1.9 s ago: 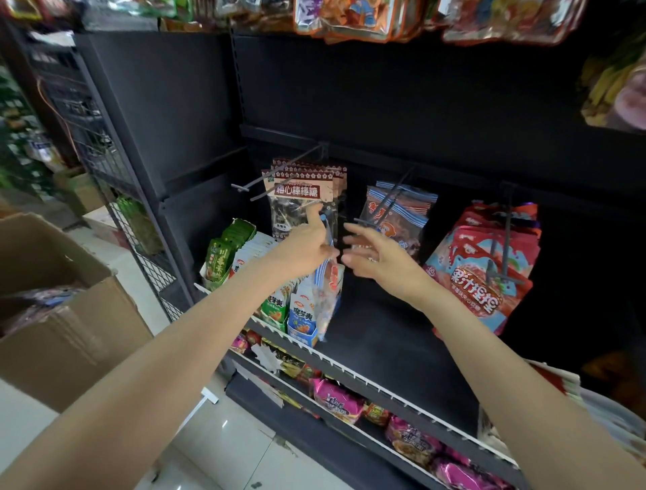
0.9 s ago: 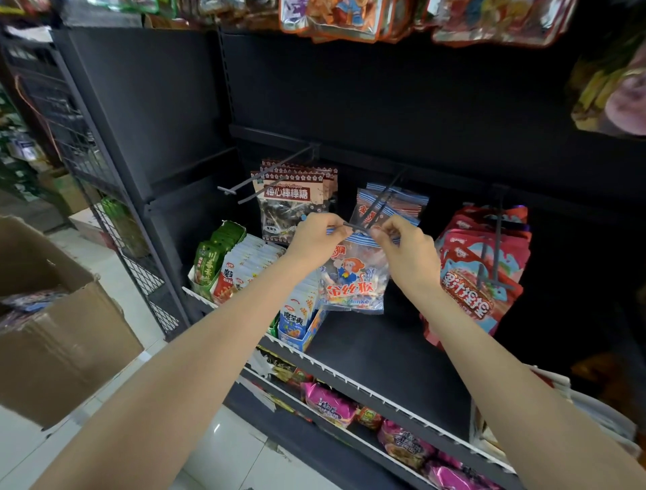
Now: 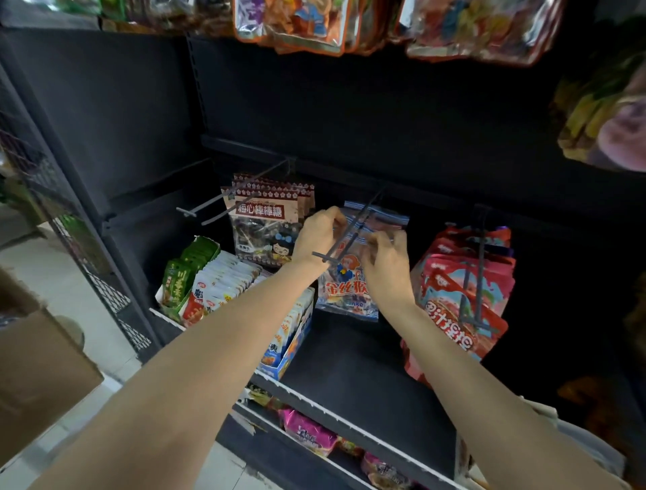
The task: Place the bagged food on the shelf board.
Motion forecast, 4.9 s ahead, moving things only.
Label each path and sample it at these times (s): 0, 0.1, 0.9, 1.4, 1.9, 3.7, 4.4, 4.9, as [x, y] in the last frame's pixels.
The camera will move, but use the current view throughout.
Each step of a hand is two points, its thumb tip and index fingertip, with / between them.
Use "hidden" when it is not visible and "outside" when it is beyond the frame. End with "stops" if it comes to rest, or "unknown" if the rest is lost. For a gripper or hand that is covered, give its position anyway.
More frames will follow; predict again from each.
clear candy bag with blue stripes: hidden hidden outside outside outside [99, 301] [277, 370] [320, 328]
clear candy bag with red stripes: hidden hidden outside outside [0, 374] [69, 350] [205, 356] [246, 324]
left hand: [345, 230]/[343, 226] [340, 233]/[342, 222] outside outside outside [113, 253]/[110, 277] [237, 295]/[239, 306] [247, 276]/[259, 272]
right hand: [368, 250]/[368, 235] [371, 257]/[369, 239] [21, 289]/[12, 288] outside outside [124, 372]/[134, 297] [312, 290]/[317, 302] [344, 268]/[340, 268]

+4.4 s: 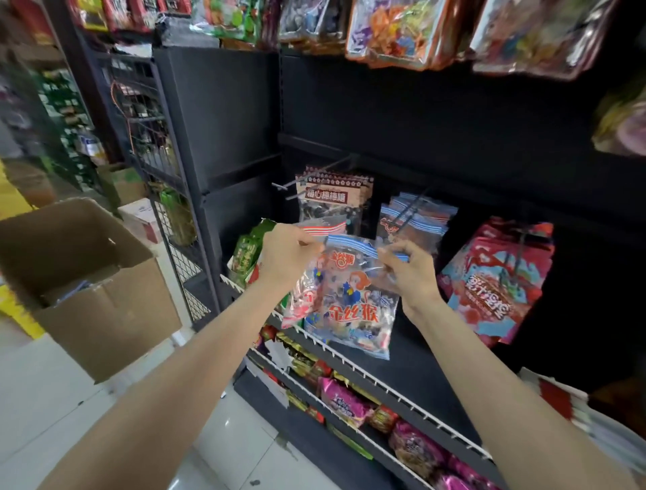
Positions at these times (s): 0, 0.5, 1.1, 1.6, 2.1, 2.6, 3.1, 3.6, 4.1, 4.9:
clear candy bag with blue stripes: [353, 296] [381, 279] [387, 275] [398, 257] [409, 223] [409, 223] [409, 223] hidden hidden hidden
clear candy bag with red stripes: [306, 277] [332, 262] [343, 261] [363, 281] [383, 268] [385, 270] [386, 257] [375, 238] stops
clear candy bag with blue stripes: [73, 293] [73, 293] [73, 293] [73, 293] [73, 293] [73, 293] [73, 293] [73, 293] [81, 281] [84, 292]
left hand: [322, 245]/[323, 253] [329, 233]/[337, 232] [345, 236]/[354, 236] [365, 261]/[374, 261] [375, 252]/[385, 240] [376, 252]/[383, 238] [369, 240]/[374, 225] [191, 227]/[195, 224] [66, 265]/[71, 274] [61, 285]/[63, 298]
right hand: [378, 249]/[383, 256] [403, 237]/[399, 238] [414, 234]/[411, 236] [395, 239]/[395, 234] [404, 232]/[401, 239] [417, 229]/[409, 228] [400, 256]/[400, 254] [215, 241]/[209, 241] [86, 261]/[95, 252] [81, 277]/[96, 278]

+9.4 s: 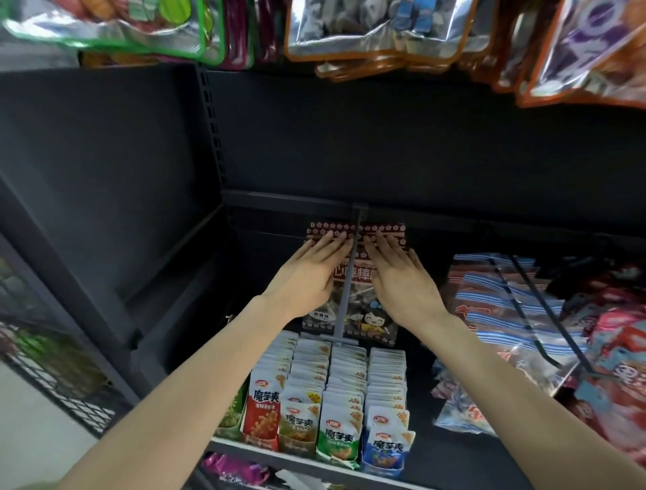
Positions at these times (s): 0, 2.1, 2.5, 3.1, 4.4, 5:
left hand: [330, 270]/[349, 233] [485, 271]/[474, 255] [483, 248]/[465, 229] [478, 249]/[472, 248] [480, 249]/[479, 243] [491, 275]/[470, 251]
right hand: [374, 269]/[369, 233] [510, 274]/[505, 245] [500, 249]/[498, 235] [512, 243]/[512, 254] [530, 256]/[525, 248] [532, 282]/[518, 271]

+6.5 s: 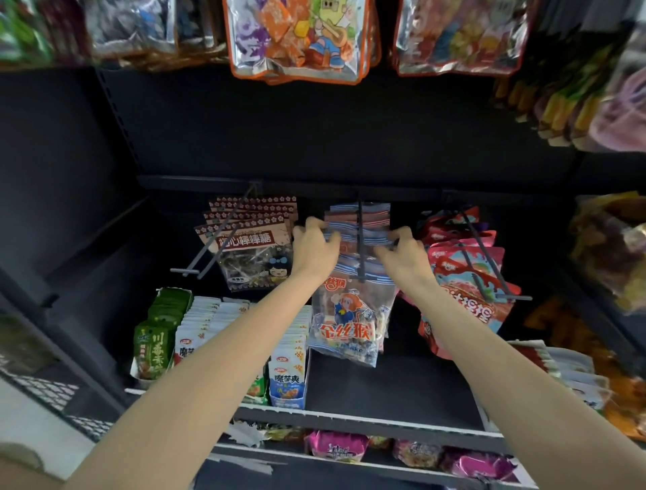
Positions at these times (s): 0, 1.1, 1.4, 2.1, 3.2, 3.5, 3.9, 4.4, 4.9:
clear candy bag with blue stripes: [350, 313] [351, 297] [351, 299] [350, 285] stops
bunch of red juice candy pouches: [464, 283] [464, 283] [464, 283] [464, 283] [464, 285] [460, 294] [469, 293] [459, 292] [455, 295]
left hand: [335, 228]/[326, 220] [334, 235]/[338, 231] [343, 243]/[348, 228] [386, 214]/[394, 199] [458, 248]/[435, 227] [451, 268]/[433, 236] [488, 265]/[446, 225] [459, 227]/[443, 212] [451, 221]/[441, 210]
right hand: [377, 247]/[388, 235] [366, 233]/[371, 253] [374, 241]/[376, 228] [415, 225]/[395, 206] [476, 237]/[480, 222] [479, 252]/[482, 233] [478, 250]/[488, 229] [468, 218]/[459, 214] [468, 226]/[458, 216]

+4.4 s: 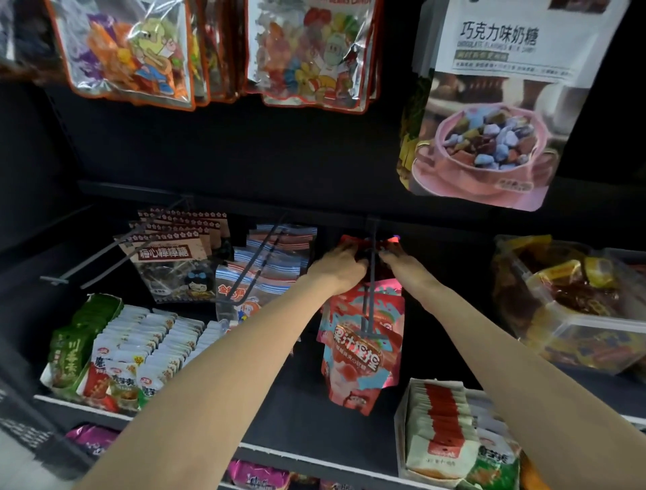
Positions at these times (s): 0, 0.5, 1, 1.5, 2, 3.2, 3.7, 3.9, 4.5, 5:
left hand: [367, 257]/[361, 240] [363, 250]/[361, 238] [368, 248]/[369, 231] [357, 265]/[359, 244] [355, 272]/[362, 247] [345, 307]/[358, 290] [358, 310]/[351, 305] [355, 315]/[349, 314] [352, 298]/[360, 282] [360, 308]/[356, 302]
right hand: [378, 249]/[378, 243] [383, 257]/[380, 246] [386, 248]/[382, 242] [380, 270]/[382, 256] [383, 274]/[384, 258] [386, 297]/[377, 287] [381, 298]/[370, 295] [380, 298]/[370, 300] [395, 286]/[388, 281] [390, 287]/[382, 287]

